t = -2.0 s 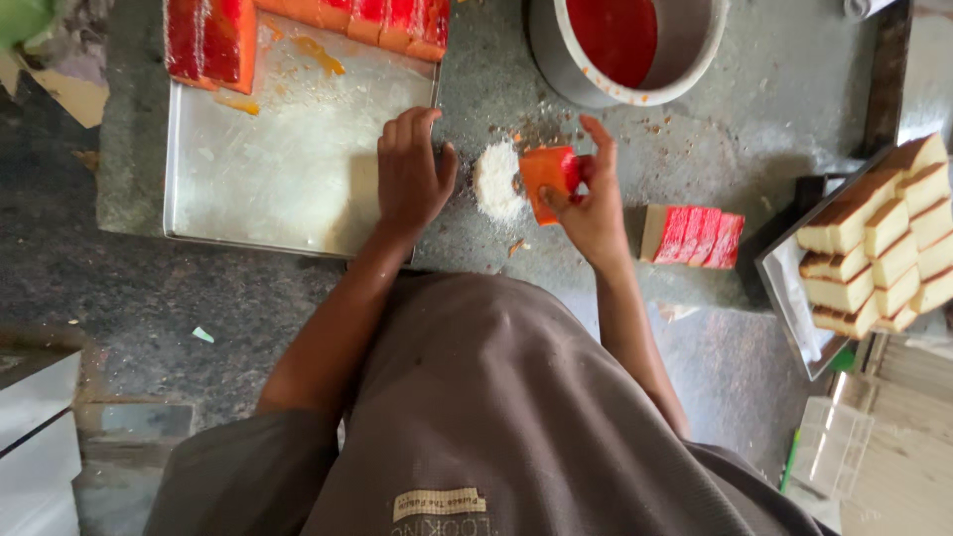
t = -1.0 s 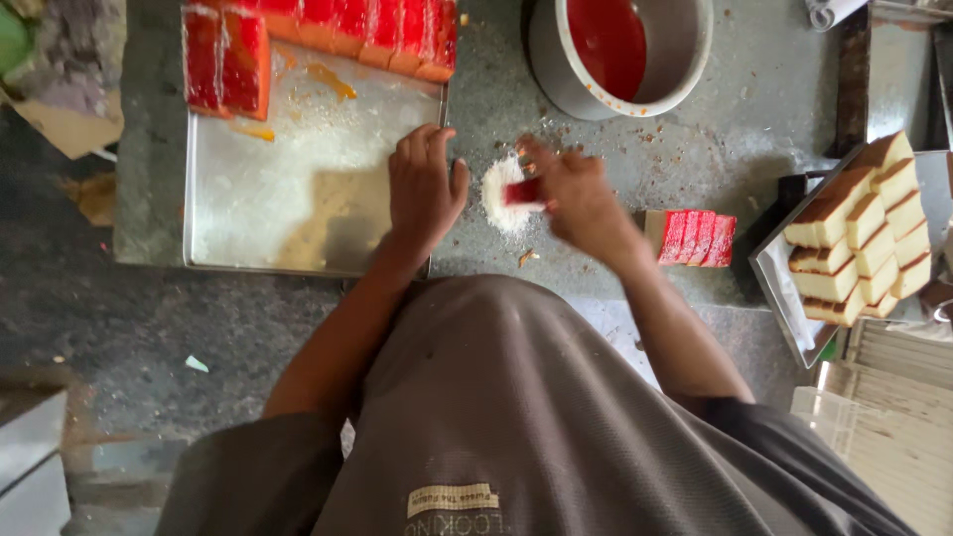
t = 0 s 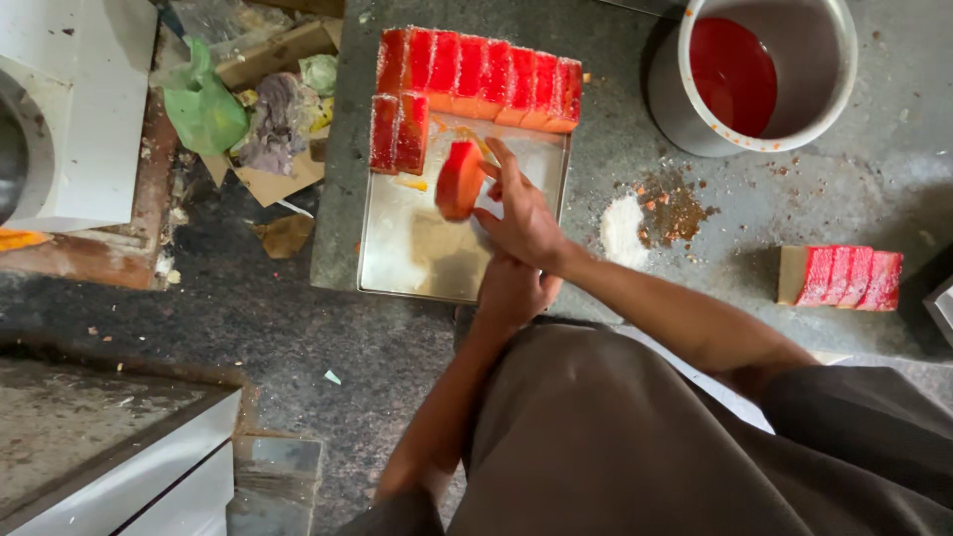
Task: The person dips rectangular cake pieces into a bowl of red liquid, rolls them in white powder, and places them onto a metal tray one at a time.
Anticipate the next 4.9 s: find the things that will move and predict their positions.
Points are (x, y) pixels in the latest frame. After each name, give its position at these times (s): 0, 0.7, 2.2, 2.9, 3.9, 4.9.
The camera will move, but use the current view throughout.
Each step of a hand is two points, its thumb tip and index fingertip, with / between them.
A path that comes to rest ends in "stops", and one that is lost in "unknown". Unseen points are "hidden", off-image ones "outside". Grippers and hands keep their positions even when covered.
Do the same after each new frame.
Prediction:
red-topped cake slice: (459, 179) (440, 160) (470, 157) stops
red-topped cake slice: (804, 275) (804, 275) (804, 275) (806, 281) (778, 96) (728, 107)
left hand: (558, 268)/(549, 237) (553, 258)/(544, 239) (561, 237)/(556, 222) (556, 236)/(549, 219) (568, 240)/(560, 222) (574, 237)/(568, 222)
right hand: (477, 215)/(494, 138) (445, 198)/(461, 105) (743, 294)/(772, 260) (741, 290)/(770, 269) (718, 99)/(750, 77) (686, 125)/(728, 78)

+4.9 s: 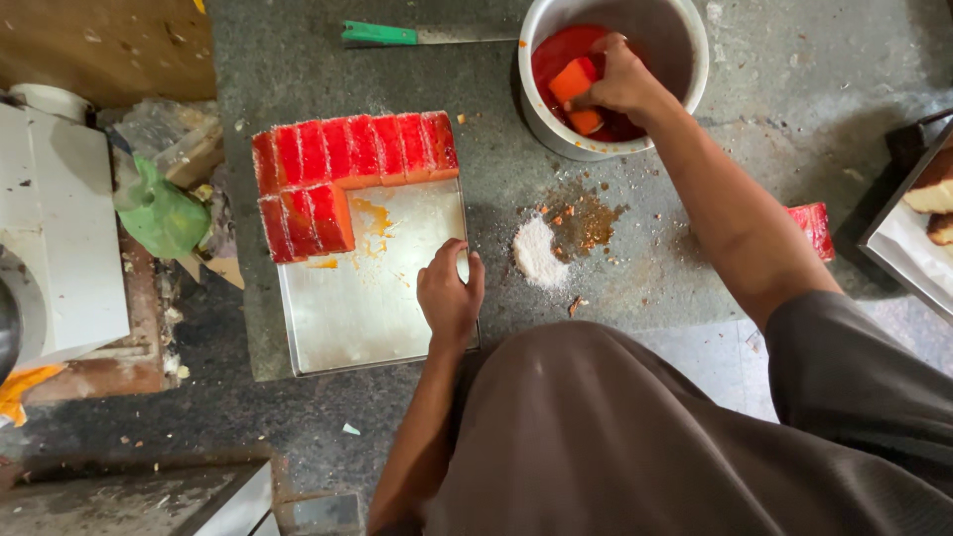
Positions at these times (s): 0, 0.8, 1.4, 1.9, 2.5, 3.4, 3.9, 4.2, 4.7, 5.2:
red-topped cake slice: (576, 89) (569, 89) (598, 72) (628, 55) (622, 63) (586, 75) (559, 88) (594, 76) (600, 66) (635, 80)
right hand: (568, 107)/(598, 46) (573, 115)/(586, 73) (624, 88)/(625, 65) (639, 78)/(633, 40) (626, 83)/(622, 48) (575, 113)/(597, 56) (559, 117)/(558, 79) (595, 56)/(583, 44) (598, 59)/(596, 41) (670, 89)/(677, 60)

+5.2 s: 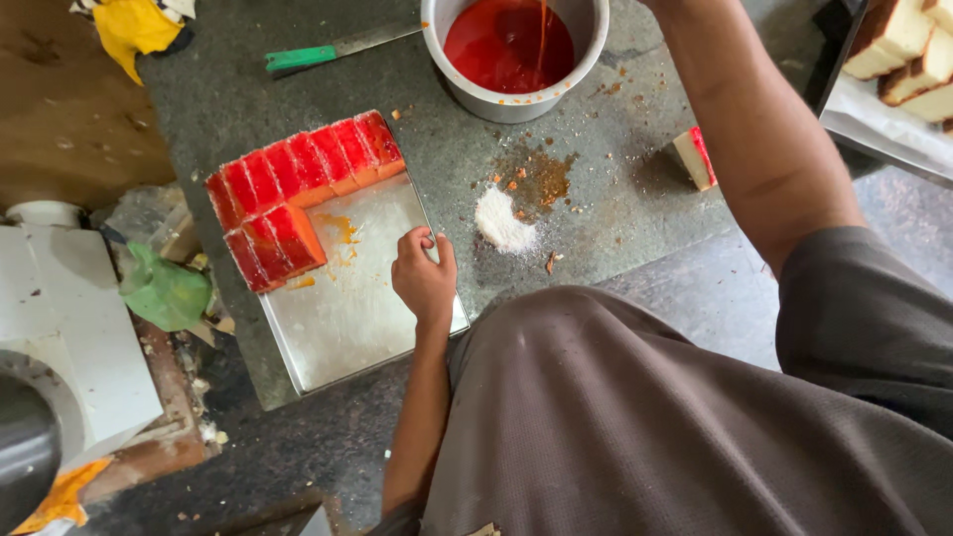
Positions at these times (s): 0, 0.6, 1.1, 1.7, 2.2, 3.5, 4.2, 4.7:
red-topped cake slice: (536, 36) (577, 44) (505, 190) (500, 187) (415, 175) (318, 205) stops
red-topped cake slice: (695, 158) (695, 158) (695, 158) (695, 158) (695, 158) (695, 158) (676, 127) outside
left hand: (438, 237)/(426, 232) (445, 229)/(433, 225) (441, 224)/(430, 221) (443, 220)/(432, 218) (460, 225)/(444, 224) (440, 222)/(432, 236) stops
right hand: (579, 40)/(578, 12) (585, 47)/(589, 14) (509, 212)/(518, 136) (533, 183)/(496, 149) (436, 171)/(404, 123) (665, 115)/(680, 85) (685, 144)/(698, 110) outside

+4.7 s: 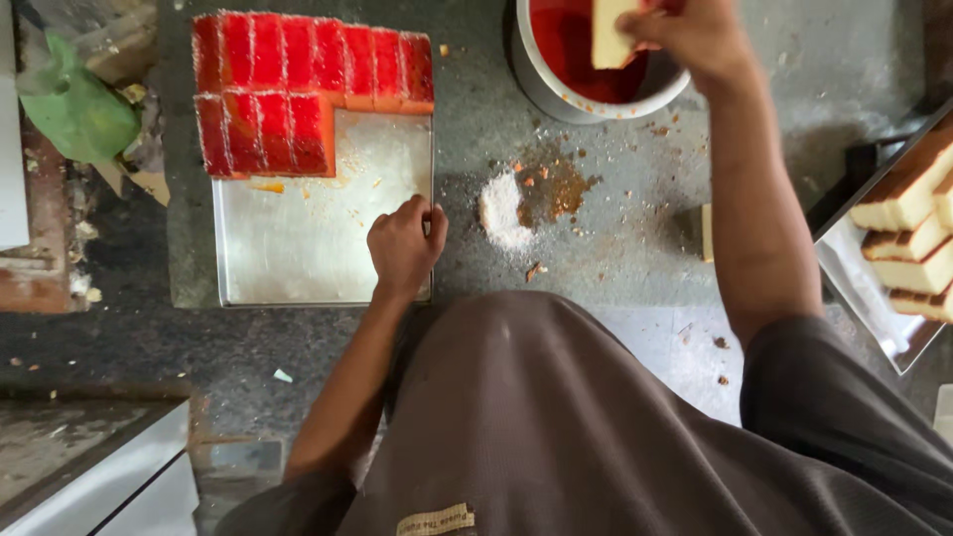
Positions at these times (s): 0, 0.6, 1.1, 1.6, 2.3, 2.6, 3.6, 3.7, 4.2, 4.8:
red-topped cake slice: (614, 31) (575, 38) (595, 41) (576, 54) (571, 59) (583, 53) (578, 44) (571, 44) (617, 59) (546, 210)
left hand: (437, 207)/(428, 221) (441, 212)/(429, 226) (441, 214)/(430, 228) (445, 216)/(435, 230) (438, 219)/(425, 234) (436, 219)/(424, 234) (440, 220)/(429, 238) (441, 220)/(430, 237) (444, 225)/(434, 241) (451, 222)/(439, 235)
right hand: (630, 28)/(642, 4) (579, 74)/(606, 23) (599, 59)/(637, 2) (571, 74)/(599, 42) (573, 74)/(579, 52) (578, 74)/(577, 47) (558, 48)/(583, 37) (554, 54)/(591, 31) (601, 79)/(628, 32) (534, 225)/(570, 173)

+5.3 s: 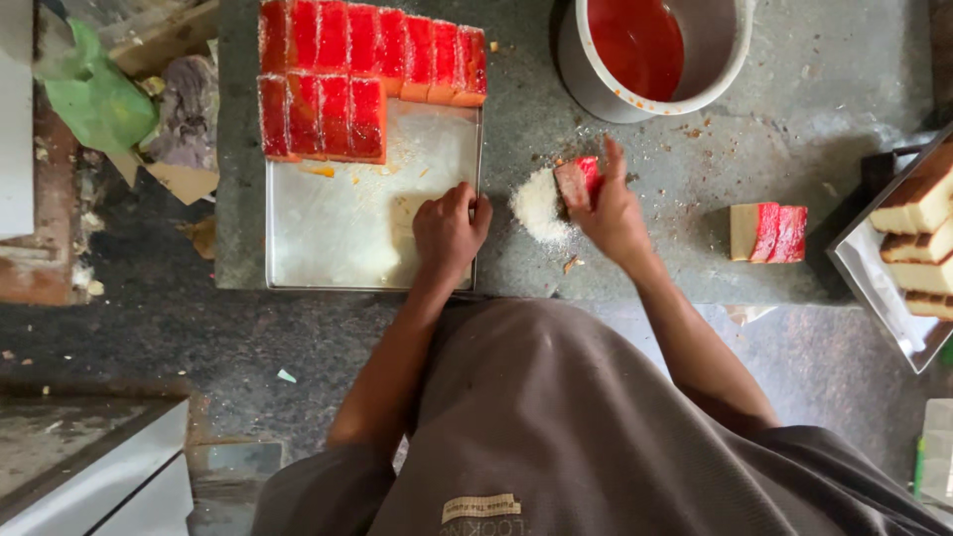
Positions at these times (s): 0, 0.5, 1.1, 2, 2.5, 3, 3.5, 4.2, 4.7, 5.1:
red-topped cake slice: (578, 182) (576, 197) (423, 135) (390, 121) (377, 128) stops
red-topped cake slice: (753, 232) (753, 232) (753, 232) (753, 232) (738, 236) (723, 239) (807, 134) (651, 53) (622, 80) (598, 91)
round metal syrup bowl: (655, 49) (655, 49) (655, 49) (655, 49) (655, 49) (655, 49) (655, 42) (680, 44) stops
left hand: (484, 195)/(470, 208) (486, 203)/(476, 207) (475, 228)/(464, 230) (465, 225)/(448, 238) (454, 221)/(446, 225) (545, 115)/(530, 117) (571, 88)/(554, 85) (588, 121)/(574, 114) stops
right hand: (572, 207)/(619, 137) (580, 210)/(583, 157) (424, 168)/(431, 96) (379, 193)/(414, 92) (695, 191)/(711, 175) (704, 251)/(738, 226) (792, 121)/(792, 112) (630, 80)/(642, 36) (611, 100)/(611, 55) (582, 111)/(579, 92)

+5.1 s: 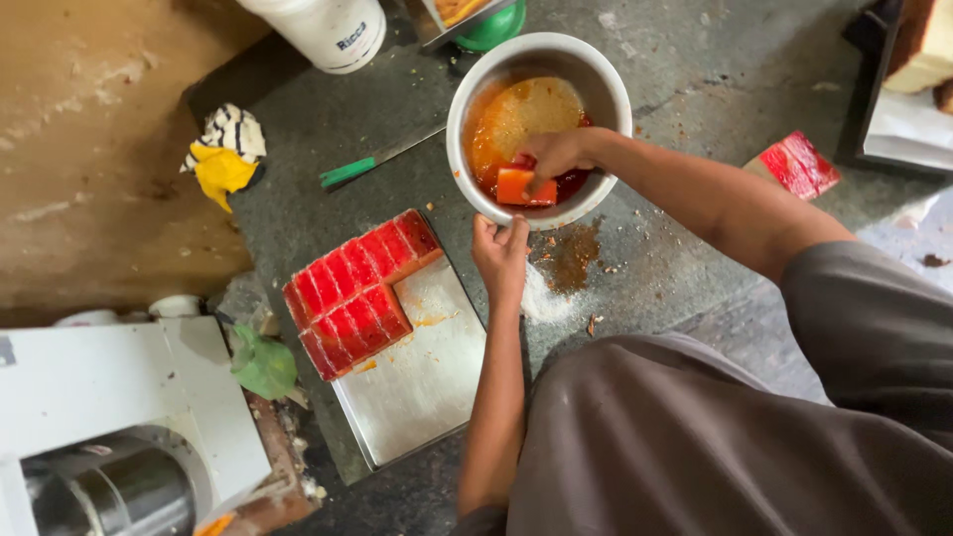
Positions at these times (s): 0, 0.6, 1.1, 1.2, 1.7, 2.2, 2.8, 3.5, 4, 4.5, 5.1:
red-topped cake slice: (524, 186) (535, 166) (544, 148) (540, 160) (537, 162) (545, 160) (540, 164) (541, 139) (526, 89) (527, 104) (535, 202)
round metal syrup bowl: (539, 130) (537, 133) (536, 138) (536, 137) (533, 138) (534, 139) (540, 142) (509, 138) (502, 138) (509, 144) (518, 152)
left hand: (520, 217)/(508, 215) (525, 218)/(510, 211) (528, 217)/(516, 212) (528, 218)/(515, 214) (523, 218)/(510, 215) (525, 221)/(512, 220) (530, 223)/(519, 221) (514, 213)/(504, 212) (509, 202)/(501, 208) (507, 198)/(503, 204) (495, 277)/(489, 278)
right hand: (530, 200)/(523, 185) (564, 160)/(555, 146) (570, 170)/(543, 149) (562, 182)/(538, 155) (546, 175)/(539, 152) (536, 169)/(538, 125) (548, 180)/(549, 139) (535, 144)/(542, 96) (526, 118)/(531, 40) (534, 101)/(531, 62) (543, 217)/(516, 162)

